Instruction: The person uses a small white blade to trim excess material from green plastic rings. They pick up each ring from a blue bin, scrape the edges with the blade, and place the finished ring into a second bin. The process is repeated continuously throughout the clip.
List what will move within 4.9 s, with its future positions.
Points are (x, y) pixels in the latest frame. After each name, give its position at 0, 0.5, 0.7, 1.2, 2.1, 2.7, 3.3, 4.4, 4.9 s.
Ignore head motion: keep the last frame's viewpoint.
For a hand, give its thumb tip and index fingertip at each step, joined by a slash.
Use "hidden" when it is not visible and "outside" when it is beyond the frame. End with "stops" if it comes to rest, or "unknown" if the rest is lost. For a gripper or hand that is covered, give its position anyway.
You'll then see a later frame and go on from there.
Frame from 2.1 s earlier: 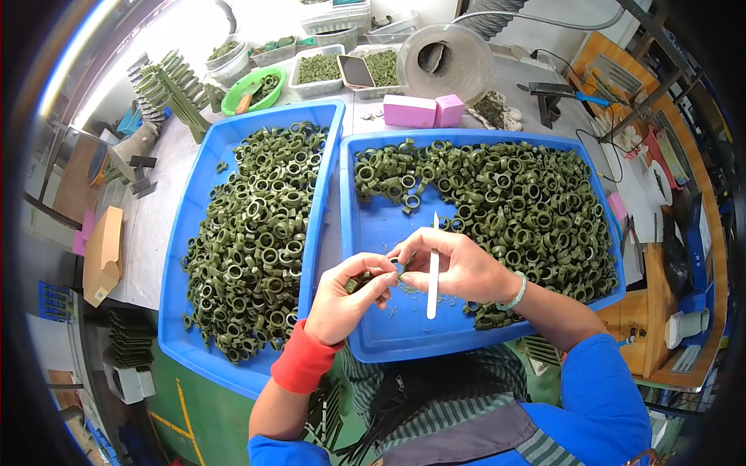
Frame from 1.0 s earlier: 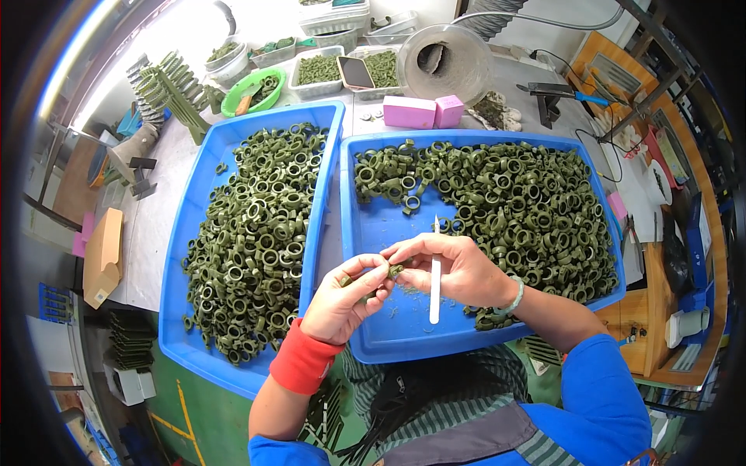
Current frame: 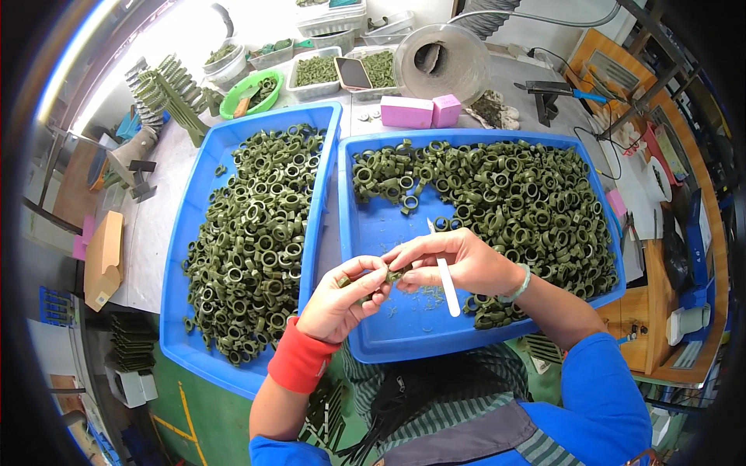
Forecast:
small silver-white scalpel: (443, 269) (443, 268) (442, 266) (436, 272) (439, 265) (435, 266) (476, 229) (442, 305) (470, 237)
green plastic ring: (394, 276) (397, 283) (392, 272) (391, 260) (393, 269) (392, 267) (382, 263) stops
bunch of green plastic rings: (358, 289) (360, 294) (359, 296) (349, 281) (350, 281) (353, 282) (346, 281) stops
left hand: (378, 271)/(385, 268) (382, 276)/(393, 272) (374, 270)/(387, 266) (384, 272)/(386, 255) (378, 268)/(388, 258) (382, 269)/(388, 247) (369, 259)/(376, 248) (369, 261)/(373, 250) (362, 254)/(371, 248)
right hand: (412, 277)/(395, 266) (415, 277)/(401, 275) (410, 275)/(396, 265) (405, 269)/(401, 256) (407, 264)/(397, 263) (405, 267)/(402, 259) (446, 213)/(416, 230) (404, 308)/(394, 279) (446, 223)/(413, 216)

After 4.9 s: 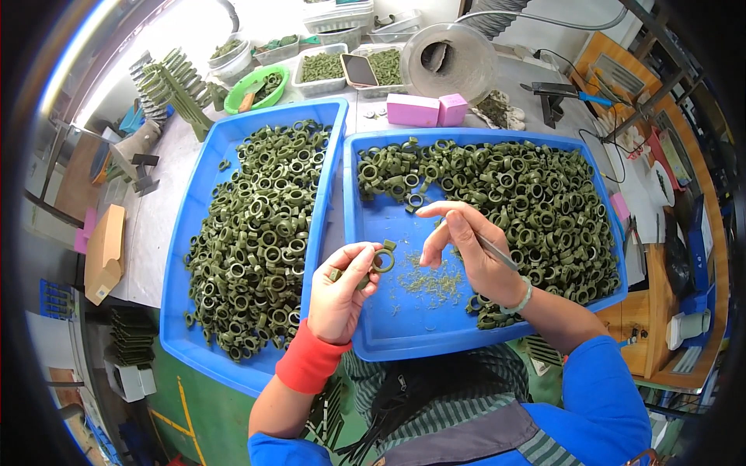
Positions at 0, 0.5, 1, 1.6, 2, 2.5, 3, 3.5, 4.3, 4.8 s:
small silver-white scalpel: (476, 236) (462, 238) (451, 245) (434, 306) (444, 254) (442, 251) (436, 211) (435, 249) (439, 244) (433, 254)
green plastic ring: (384, 259) (383, 255) (386, 260) (379, 255) (383, 258) (390, 261) (377, 260) (360, 265) (364, 273) hidden
green plastic ring: (414, 202) (414, 202) (414, 202) (414, 202) (414, 202) (414, 202) (417, 204) (399, 255) (400, 261) (396, 265)
bunch of green plastic rings: (346, 276) (341, 273) (342, 273) (339, 273) (345, 276) (359, 280) (367, 275) (356, 271) (358, 278) (363, 282)
left hand: (366, 252)/(376, 246) (368, 254)/(371, 246) (373, 258)/(374, 252) (365, 255)/(366, 249) (367, 254)/(371, 252) (370, 253)/(384, 252) (366, 252)/(381, 246) (380, 258)/(385, 244) (393, 273)/(391, 257) (390, 275)/(389, 259)
right hand: (452, 222)/(419, 214) (438, 238)/(419, 242) (426, 256)/(416, 253) (404, 298)/(394, 277) (416, 255)/(402, 233) (409, 270)/(409, 258) (421, 222)/(424, 213) (410, 257)/(419, 250) (415, 266)/(418, 247) (408, 274)/(403, 257)

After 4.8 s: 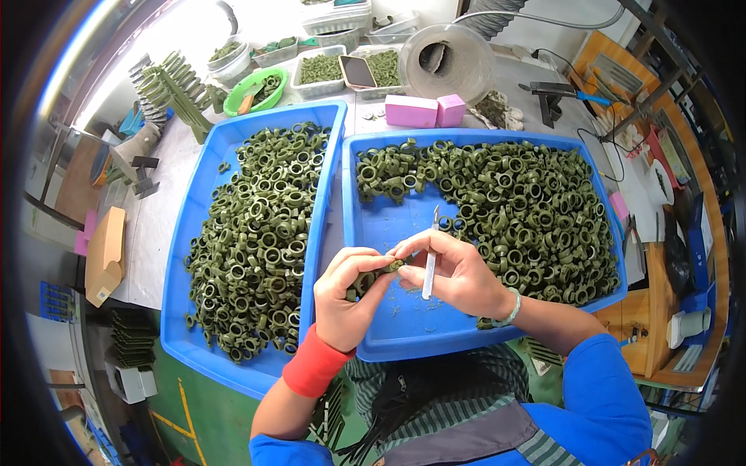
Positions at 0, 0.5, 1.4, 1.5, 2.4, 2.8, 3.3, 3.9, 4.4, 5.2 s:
small silver-white scalpel: (431, 255) (433, 254) (439, 251) (438, 253) (437, 258) (440, 249) (433, 215) (409, 225) (426, 255) (443, 241)
green plastic ring: (394, 266) (396, 268) (398, 271) (396, 273) (409, 280) (402, 270) (336, 230) hidden hidden hidden
green plastic ring: hidden hidden hidden hidden hidden hidden hidden (382, 255) (392, 256) (401, 257)
bunch of green plastic rings: (361, 283) (364, 283) (353, 283) (353, 283) (368, 299) (364, 283) hidden hidden hidden hidden
left hand: (389, 276)/(387, 260) (391, 279)/(389, 263) (381, 272)/(392, 263) (381, 273)/(391, 262) (398, 286)/(404, 272) (394, 283)/(395, 265) (326, 244)/(327, 229) (375, 269)/(376, 249) (378, 269)/(379, 252) (387, 276)/(385, 256)
right hand: (406, 275)/(401, 257) (409, 271)/(402, 258) (414, 278)/(406, 263) (414, 279)/(406, 265) (418, 272)/(407, 269) (417, 271)/(409, 265) (414, 230)/(414, 223) (397, 255)/(401, 241) (410, 262)/(407, 251) (417, 267)/(423, 256)

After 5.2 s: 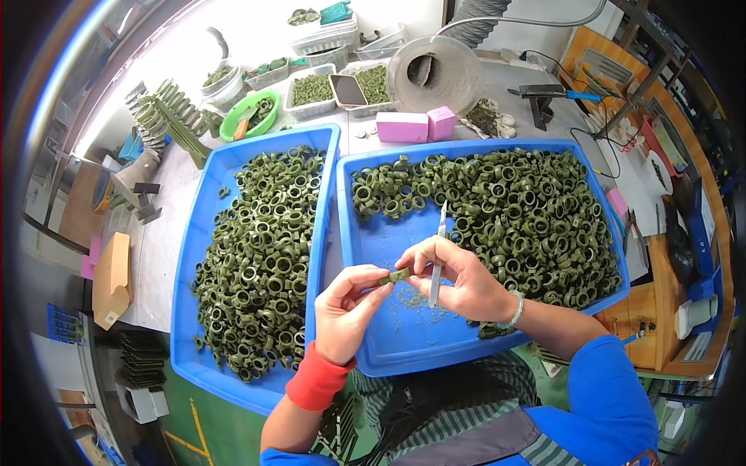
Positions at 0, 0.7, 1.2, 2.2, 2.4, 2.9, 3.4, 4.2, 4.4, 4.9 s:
small silver-white scalpel: (438, 256) (439, 253) (404, 188) (439, 249) (440, 256) stops
green plastic ring: (399, 275) (399, 278) (357, 264) (356, 294) (353, 296) (358, 304) (362, 296) hidden hidden hidden
green plastic ring: hidden hidden hidden (398, 271) (396, 271) (402, 280) (403, 279) (393, 280) (391, 284) (396, 278)
left hand: (386, 293)/(383, 274) (391, 297)/(389, 274) (336, 263)/(353, 255) (385, 287)/(386, 271) (386, 288)/(384, 268) (389, 293)/(388, 276) (393, 293)/(391, 275) (372, 276)/(381, 277) (372, 275)/(380, 279) (378, 279)/(382, 283)
right hand: (415, 284)/(420, 273) (411, 285)/(408, 270) (401, 217)/(399, 212) (412, 277)/(430, 268) (411, 277)/(433, 271) (415, 268)/(414, 257) (411, 285)/(409, 267) (409, 289)/(400, 273) (407, 292)/(400, 276) (406, 284)/(396, 268)

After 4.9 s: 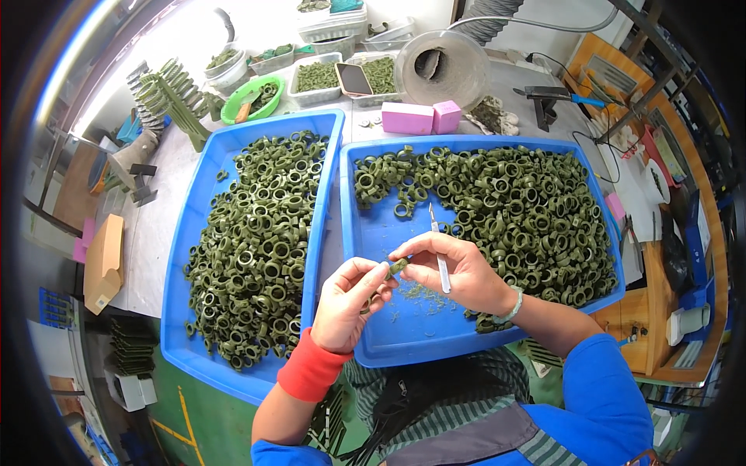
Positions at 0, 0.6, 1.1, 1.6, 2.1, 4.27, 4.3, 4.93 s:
small silver-white scalpel: (439, 249) (442, 256) (440, 252) (441, 252) (457, 231) (431, 238) (432, 238) (431, 247)
left hand: (379, 267)/(383, 271) (380, 271)/(384, 276) (385, 282)/(386, 267) (379, 272)/(383, 261) (386, 277)/(388, 261) (382, 270)/(391, 262) (383, 271)/(392, 264) (385, 278)/(385, 260)
right hand: (408, 273)/(398, 257) (415, 277)/(397, 266) (411, 279)/(402, 268) (413, 279)/(403, 259) (455, 219)/(419, 223) (421, 254)/(420, 244) (422, 253)/(420, 244) (411, 273)/(404, 252)

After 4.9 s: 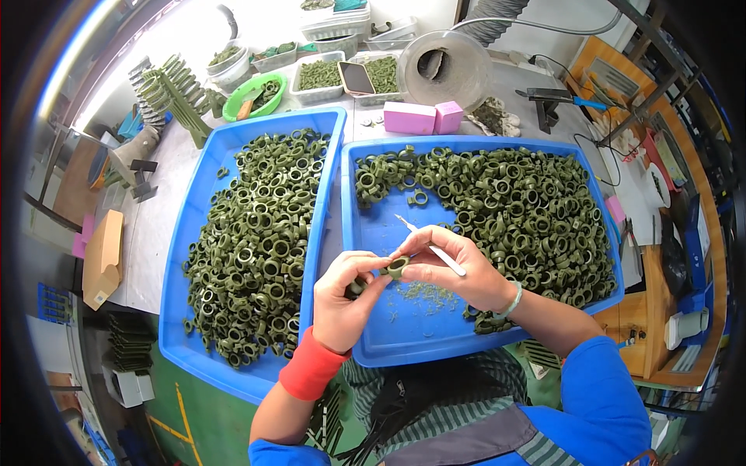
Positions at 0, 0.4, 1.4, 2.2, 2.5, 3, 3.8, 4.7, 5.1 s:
small silver-white scalpel: (432, 247) (432, 245) (405, 245) (436, 252) (434, 255) (432, 254) (434, 250) (433, 250) (425, 197)
green plastic ring: (396, 267) (395, 271) (348, 245) hidden hidden hidden hidden hidden hidden
green plastic ring: hidden hidden (388, 275) (396, 268) (395, 267) (395, 269) (394, 268) (395, 270) (352, 252)
bunch of green plastic rings: (356, 287) (357, 280) (334, 282) (354, 278) (356, 277) (360, 284) (359, 284) (366, 291) (346, 281)
left hand: (385, 277)/(385, 259) (380, 272)/(386, 252) (329, 244)/(346, 230) (378, 270)/(385, 262) (379, 270)/(388, 262) (382, 273)/(389, 268) (382, 277)/(383, 257) (382, 268)/(394, 265) (348, 250)/(351, 249)
right hand: (411, 273)/(405, 252) (409, 286)/(405, 255) (399, 284)/(400, 265) (413, 276)/(412, 260) (411, 277)/(414, 262) (411, 278)/(412, 263) (415, 271)/(413, 260) (413, 275)/(412, 262) (420, 212)/(422, 205)

